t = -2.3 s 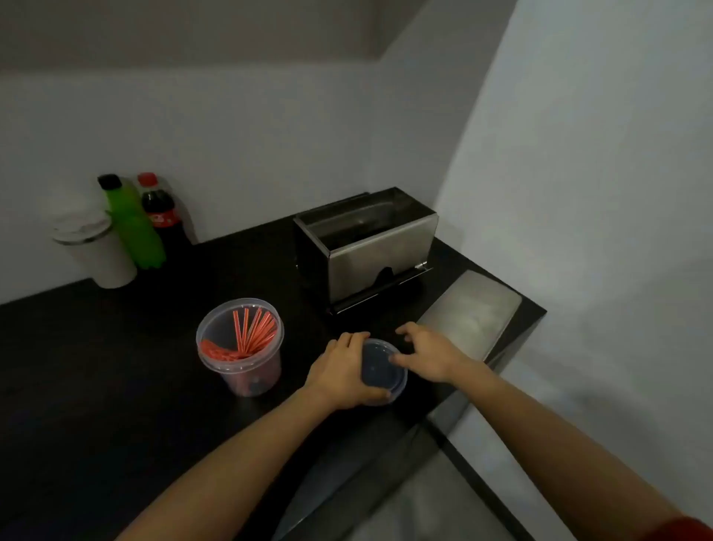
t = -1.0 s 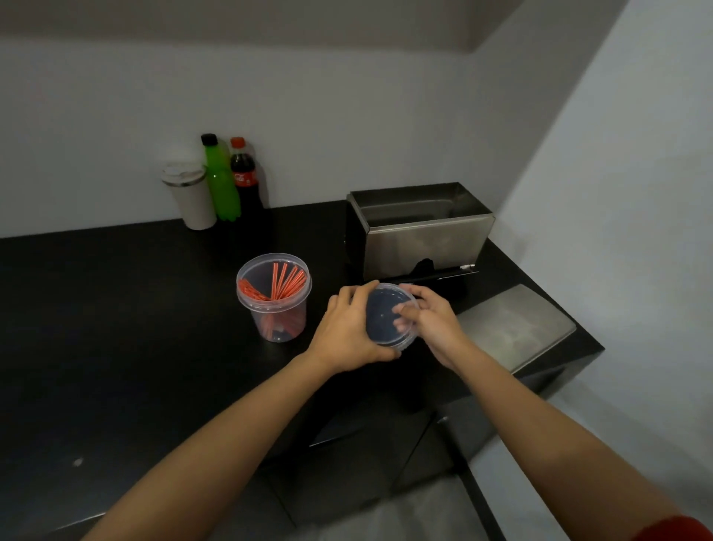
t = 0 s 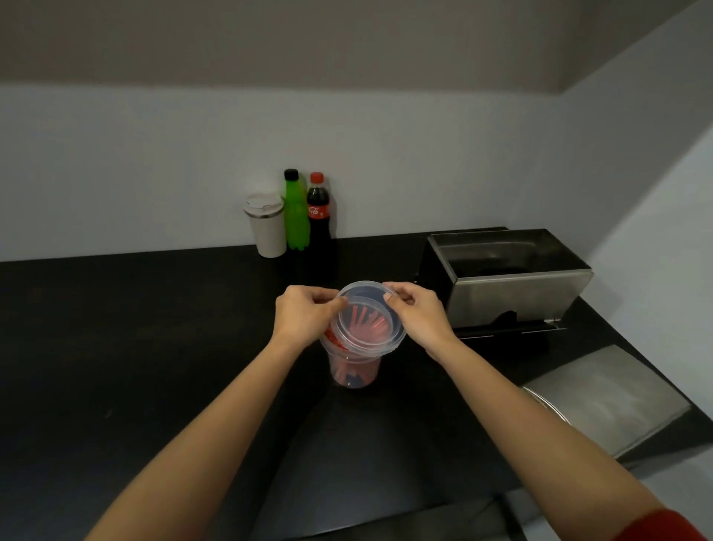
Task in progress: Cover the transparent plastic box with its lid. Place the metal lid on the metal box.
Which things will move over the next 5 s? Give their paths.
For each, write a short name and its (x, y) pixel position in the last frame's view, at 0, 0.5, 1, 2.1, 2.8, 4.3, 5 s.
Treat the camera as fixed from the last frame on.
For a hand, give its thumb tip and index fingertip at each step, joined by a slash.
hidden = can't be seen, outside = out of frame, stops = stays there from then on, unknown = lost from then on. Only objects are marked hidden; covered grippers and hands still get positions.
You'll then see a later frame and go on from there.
round transparent plastic lid: (369, 318) (354, 319) (353, 319) (351, 318) (354, 321) (365, 327) (365, 327)
left hand: (343, 296)/(337, 287) (329, 304)/(326, 296) (329, 308)/(325, 302) (332, 309)/(332, 305) (356, 291)/(339, 302) (536, 337)/(522, 310) (581, 405)/(546, 358)
right hand: (385, 292)/(380, 279) (372, 297)/(369, 286) (372, 296)/(368, 291) (373, 297)/(367, 292) (370, 298)/(364, 293) (546, 337)/(537, 329) (613, 376)/(627, 361)

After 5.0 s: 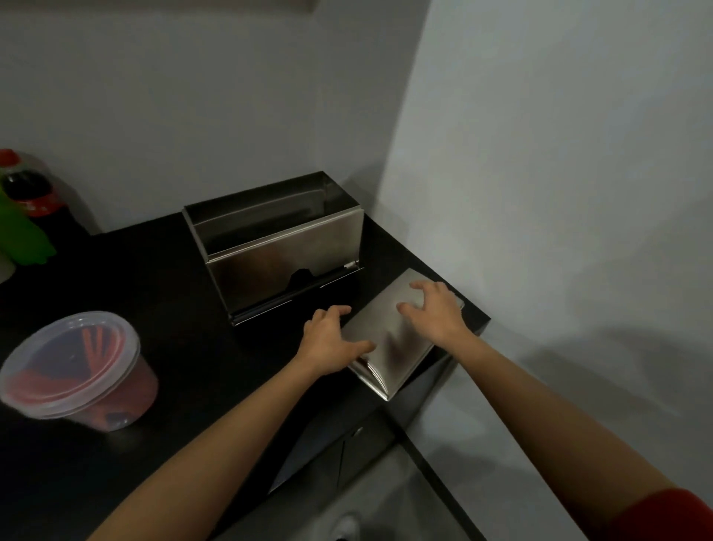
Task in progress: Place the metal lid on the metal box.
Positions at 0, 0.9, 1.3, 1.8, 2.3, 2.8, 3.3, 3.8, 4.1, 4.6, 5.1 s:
curved metal lid: (399, 331) (403, 332) (404, 336) (403, 333) (396, 326) (386, 298) (326, 242) (279, 202) (273, 199) (271, 206) (273, 207)
left hand: (373, 342)/(346, 305) (373, 333)/(359, 308) (369, 334)/(360, 309) (361, 328)/(356, 308) (352, 323)/(310, 322) (333, 293)/(295, 286) (261, 234)/(215, 227) (208, 199)/(220, 196) (201, 193)/(209, 193) (207, 200)/(212, 209) (214, 195)/(196, 211)
right hand: (398, 303)/(411, 283) (419, 291)/(450, 291) (424, 282)/(445, 290) (419, 275)/(433, 297) (429, 280)/(436, 299) (430, 254)/(429, 267) (382, 209)/(395, 202) (326, 175)/(341, 174) (315, 174)/(333, 169) stops

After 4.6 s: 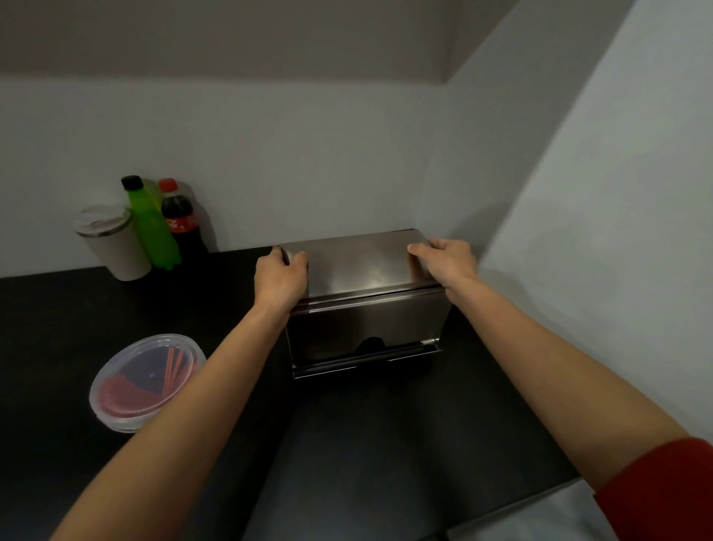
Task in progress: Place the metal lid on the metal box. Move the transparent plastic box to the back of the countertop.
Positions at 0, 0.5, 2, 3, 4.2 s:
round transparent plastic lid: (147, 380) (147, 380) (147, 380) (147, 380) (158, 342)
transparent plastic tub with red straws: (154, 393) (154, 393) (154, 393) (154, 393) (170, 363)
left hand: (301, 252)/(303, 261) (308, 249)/(290, 257) (333, 286)/(282, 249) (201, 375)/(171, 317) (169, 386)/(136, 300)
right hand: (408, 242)/(429, 239) (409, 245)/(429, 242) (414, 252)/(432, 244) (248, 364)/(261, 331) (194, 331)/(206, 316)

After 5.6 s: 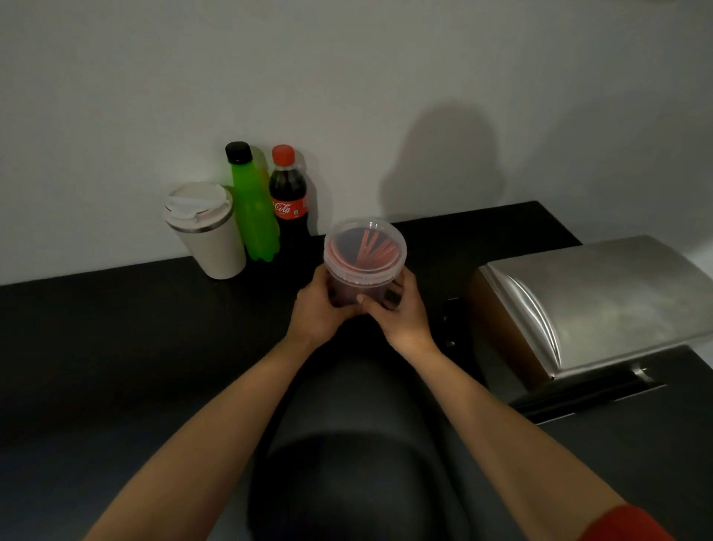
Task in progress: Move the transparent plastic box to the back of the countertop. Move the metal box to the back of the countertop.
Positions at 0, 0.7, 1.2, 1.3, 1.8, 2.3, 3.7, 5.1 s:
round transparent plastic lid: (365, 248) (363, 206) stops
transparent plastic tub with red straws: (364, 268) (362, 224) stops
curved metal lid: (607, 303) (607, 303) (607, 303) (607, 303) (607, 303) (607, 303) (607, 303) (545, 254)
stainless steel dispenser box: (579, 351) (579, 351) (579, 351) (579, 351) (579, 351) (579, 351) (579, 351) (562, 314)
left hand: (367, 307)/(338, 264) (356, 257)/(343, 232) (358, 250)/(345, 223) (359, 252)/(345, 224) (359, 253)/(345, 225) (350, 270)/(334, 236) (571, 454)/(509, 354) (529, 386)/(462, 316)
right hand: (358, 299)/(385, 262) (356, 256)/(377, 231) (356, 251)/(377, 228) (357, 251)/(377, 229) (358, 251)/(376, 231) (362, 262)/(387, 246) (697, 401)/outside (592, 363)/(604, 318)

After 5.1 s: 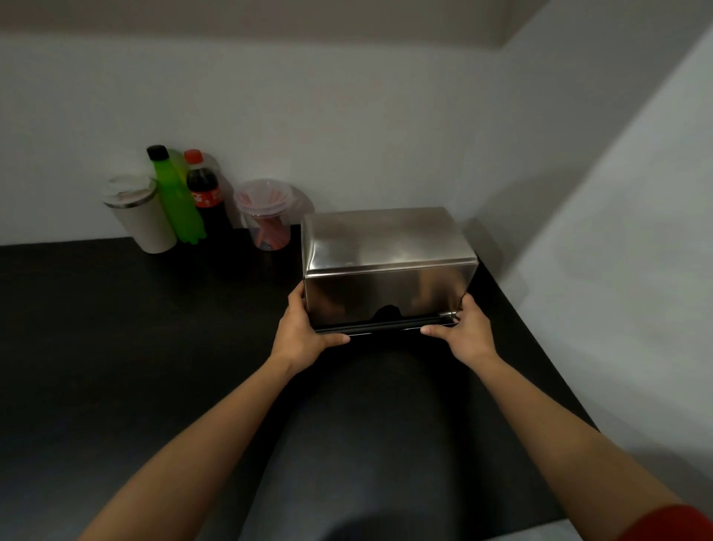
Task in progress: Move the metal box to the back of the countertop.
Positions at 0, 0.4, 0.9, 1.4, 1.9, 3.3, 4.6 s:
curved metal lid: (385, 239) (377, 221) (366, 201) (359, 189) (358, 183) stops
stainless steel dispenser box: (385, 284) (378, 263) (366, 238) (360, 225) (359, 219) stops
left hand: (347, 339)/(308, 282) (342, 312)/(305, 262) (335, 283)/(301, 241) (331, 265)/(301, 229) (328, 259)/(303, 223) stops
right hand: (420, 332)/(442, 298) (409, 306)/(431, 276) (398, 278)/(417, 249) (389, 260)/(410, 235) (387, 254)/(409, 229) stops

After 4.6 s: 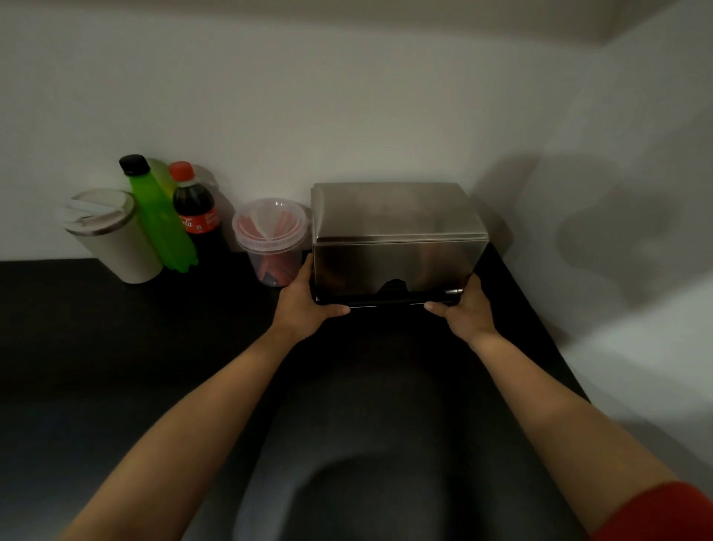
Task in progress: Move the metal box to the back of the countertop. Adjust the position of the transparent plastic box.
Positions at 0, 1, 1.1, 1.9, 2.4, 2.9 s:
left hand: (348, 310)/(319, 255) (263, 294)/(233, 275) (255, 282)/(228, 265) (241, 232)/(241, 235) stops
right hand: (425, 304)/(454, 268) (322, 317)/(342, 298) (298, 306)/(318, 288) (280, 239)/(279, 246) stops

